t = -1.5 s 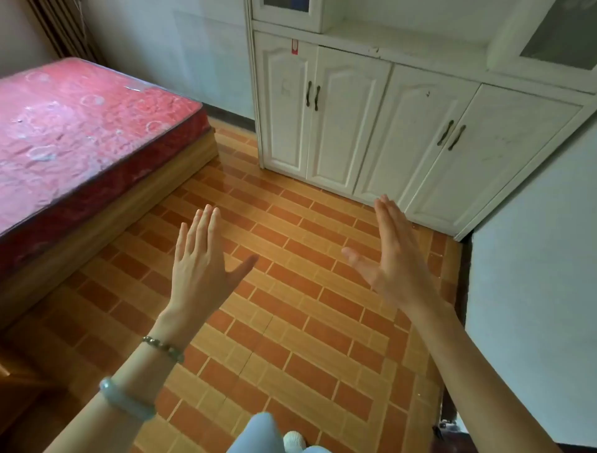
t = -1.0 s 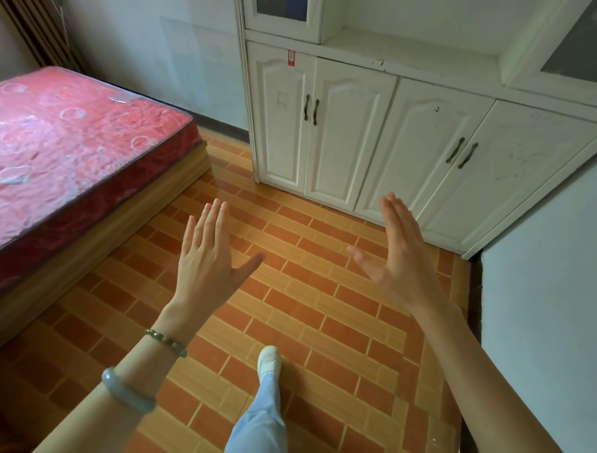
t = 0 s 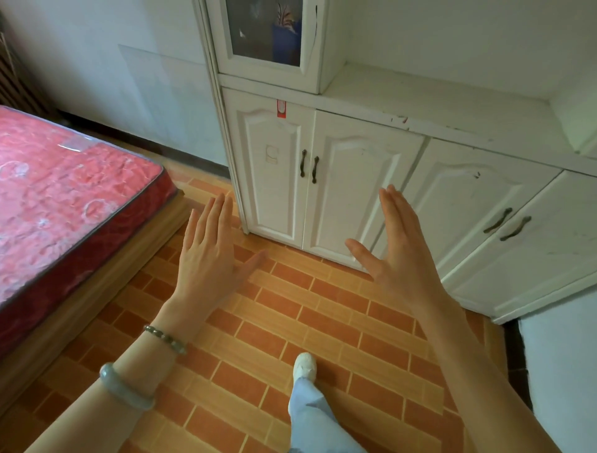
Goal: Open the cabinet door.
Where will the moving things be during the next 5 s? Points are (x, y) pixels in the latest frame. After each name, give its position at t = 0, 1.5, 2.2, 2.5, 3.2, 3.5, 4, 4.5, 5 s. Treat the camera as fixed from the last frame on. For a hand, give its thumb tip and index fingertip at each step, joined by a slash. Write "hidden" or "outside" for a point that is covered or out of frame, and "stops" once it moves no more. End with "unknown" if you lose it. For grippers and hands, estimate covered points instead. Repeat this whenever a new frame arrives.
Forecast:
white cabinet door with glass panel: (266, 39) (266, 39) (266, 39) (266, 39) (266, 39) outside outside outside outside
left hand: (268, 246)/(228, 198) (301, 58)/(281, 35) outside outside outside outside outside outside outside
right hand: (348, 237)/(383, 187) (329, 49)/(349, 25) (345, 4)/outside outside outside outside outside outside outside

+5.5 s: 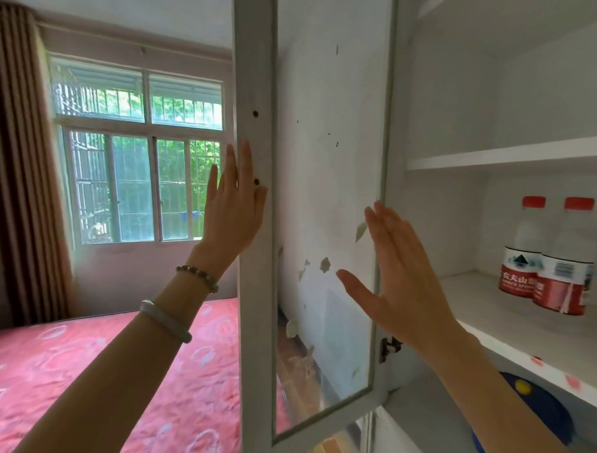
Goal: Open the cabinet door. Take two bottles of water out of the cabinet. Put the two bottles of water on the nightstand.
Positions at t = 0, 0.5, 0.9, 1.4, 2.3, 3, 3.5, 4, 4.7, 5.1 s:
white cabinet door with glass panel: (319, 187) (315, 193) (349, 220) (349, 220) (349, 220) (349, 220) (349, 220) (349, 220) (349, 220) hidden
red-capped water bottle: (523, 252) (523, 252) (523, 252) (523, 252) (523, 252) (517, 250) (475, 246) (396, 292) outside hidden
red-capped water bottle: (566, 263) (566, 263) (566, 263) (566, 263) (566, 263) (564, 261) (523, 254) (454, 302) outside hidden
left hand: (262, 183)/(245, 145) (251, 188)/(237, 156) (291, 215)/(267, 178) (456, 308)/(436, 263) (518, 273)/(490, 246) (531, 280)/(510, 263) (483, 277)/(466, 254) (415, 334)/(389, 300) outside unknown
right hand: (338, 266)/(367, 208) (321, 272)/(352, 220) (327, 276)/(361, 223) (444, 320)/(497, 262) (522, 278)/(554, 265) (524, 288)/(570, 280) (491, 288)/(532, 269) (422, 357)/(464, 318) outside/(41, 390) unknown

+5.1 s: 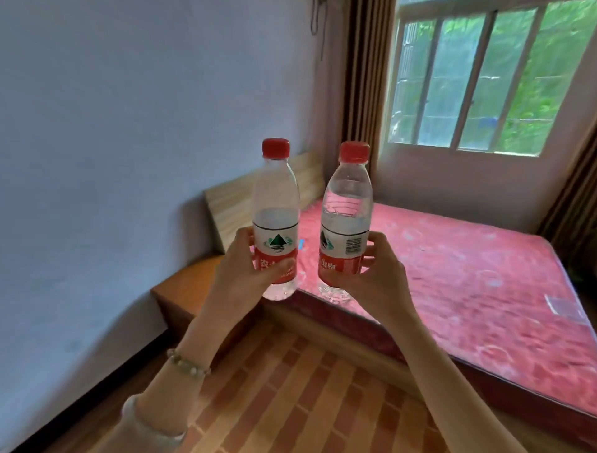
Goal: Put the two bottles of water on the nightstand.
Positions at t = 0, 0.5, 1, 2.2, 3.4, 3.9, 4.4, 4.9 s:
red-capped water bottle: (276, 220) (147, 221) (147, 185) (169, 176) (190, 239) (193, 239) (191, 227) (191, 227)
red-capped water bottle: (345, 224) (193, 211) (179, 174) (183, 170) (201, 233) (202, 235) (201, 221) (201, 221)
left hand: (295, 258)/(267, 230) (173, 246)/(145, 229) (165, 210)/(141, 199) (180, 200)/(165, 197) (196, 259)/(185, 256) (197, 261)/(188, 257) (198, 255)/(181, 255) (185, 214)/(165, 210)
right hand: (321, 272)/(352, 236) (197, 254)/(216, 224) (182, 211)/(195, 189) (187, 200)/(189, 189) (204, 255)/(206, 246) (206, 258)/(208, 249) (210, 247)/(211, 237) (197, 204)/(192, 191)

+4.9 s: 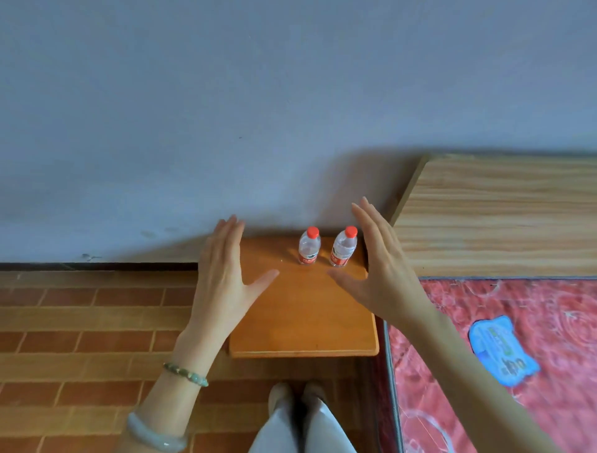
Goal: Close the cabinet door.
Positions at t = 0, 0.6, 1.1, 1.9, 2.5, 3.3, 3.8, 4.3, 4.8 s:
left hand: (276, 269)/(241, 221) (124, 378)/outside unknown
right hand: (328, 268)/(353, 206) (150, 347)/(129, 246) outside unknown

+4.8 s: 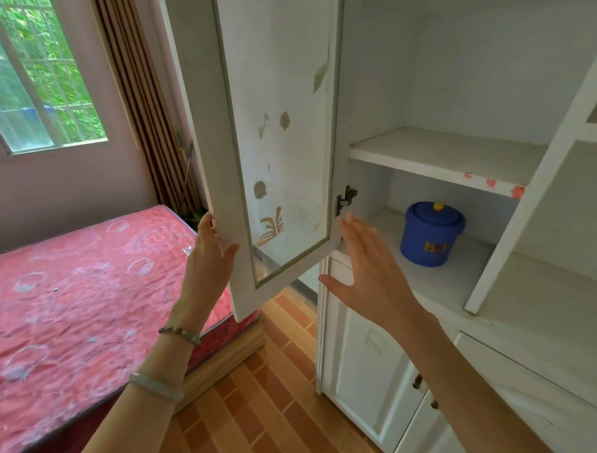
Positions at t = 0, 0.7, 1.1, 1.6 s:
white cabinet door with glass panel: (271, 140) (354, 157) (424, 141) (414, 136)
left hand: (237, 243)/(217, 211) (382, 285)/(363, 250) (507, 285)/(496, 236) (524, 270)/(510, 224)
right hand: (317, 272)/(339, 217) (451, 319)/(475, 251) (556, 321)/outside (559, 302)/outside

